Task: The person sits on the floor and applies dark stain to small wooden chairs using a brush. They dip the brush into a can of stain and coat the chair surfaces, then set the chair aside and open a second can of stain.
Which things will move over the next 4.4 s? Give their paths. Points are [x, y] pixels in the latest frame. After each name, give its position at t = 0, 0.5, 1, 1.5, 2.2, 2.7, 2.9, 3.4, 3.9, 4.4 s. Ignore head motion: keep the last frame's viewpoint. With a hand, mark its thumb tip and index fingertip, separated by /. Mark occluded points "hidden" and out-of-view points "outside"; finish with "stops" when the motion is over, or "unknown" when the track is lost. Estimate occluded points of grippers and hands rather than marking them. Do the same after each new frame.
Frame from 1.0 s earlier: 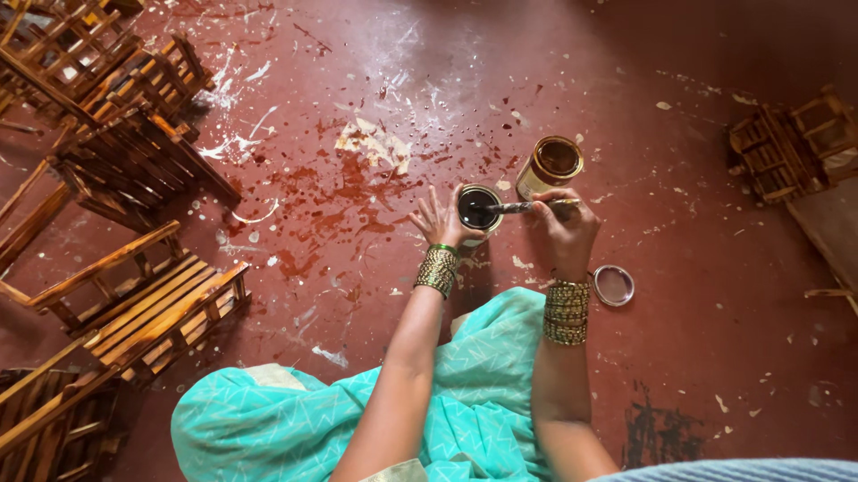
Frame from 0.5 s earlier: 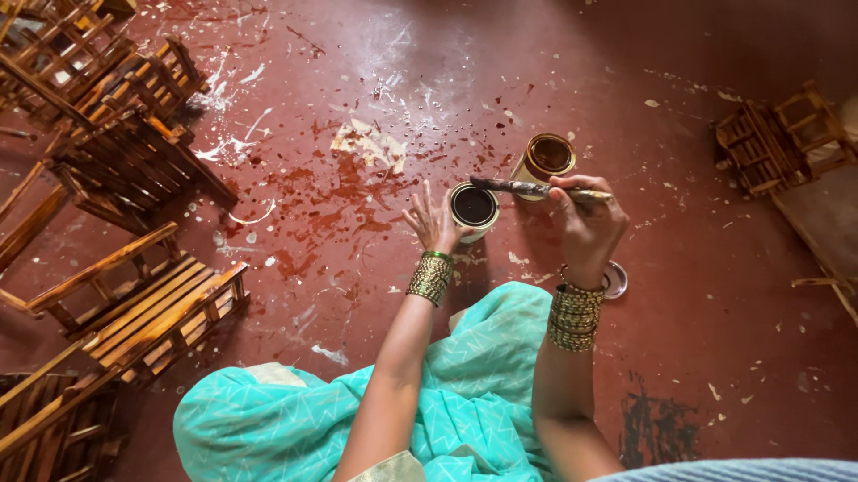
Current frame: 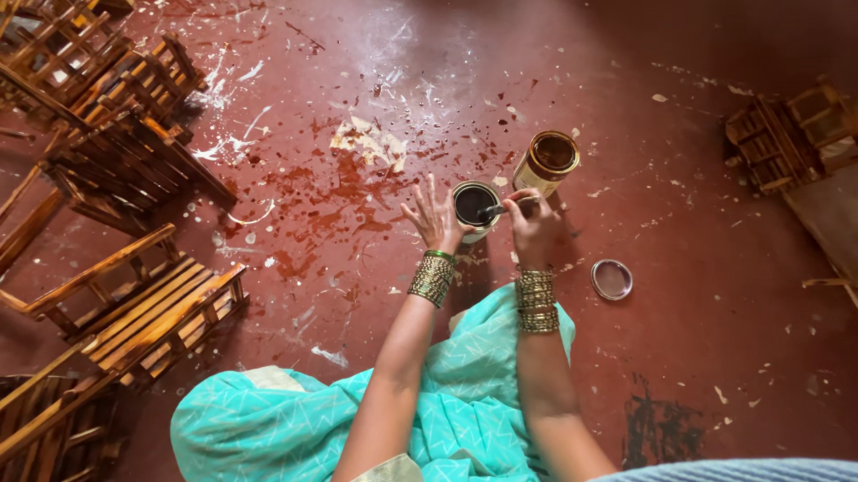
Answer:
wooden-handled paintbrush: [509, 206] [548, 202] [553, 202] [539, 209] [557, 208] [559, 207] [562, 208] [546, 212] [552, 220] [555, 213]
right hand: [507, 200]/[514, 198] [558, 197]/[570, 192] [575, 200]/[586, 196] [553, 203]/[558, 198] [578, 204]/[587, 196] [584, 196]/[590, 198] [585, 198]/[593, 198] [564, 212]/[569, 196] [576, 228]/[573, 222] [578, 224]/[574, 211]

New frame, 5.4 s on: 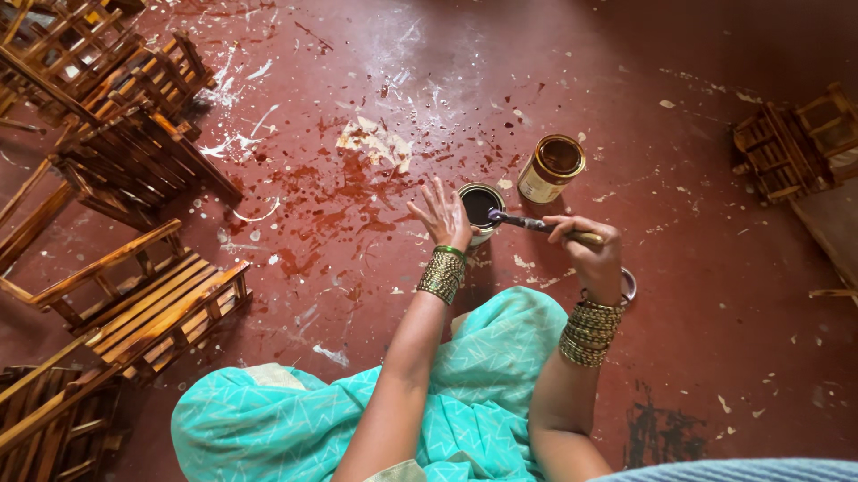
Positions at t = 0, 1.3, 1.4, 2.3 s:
wooden-handled paintbrush: [543, 226] [555, 236] [557, 237] [516, 208]
right hand: [568, 242]/[555, 237] [579, 251]/[573, 232] [580, 253]/[576, 234] [518, 209]/[523, 199]

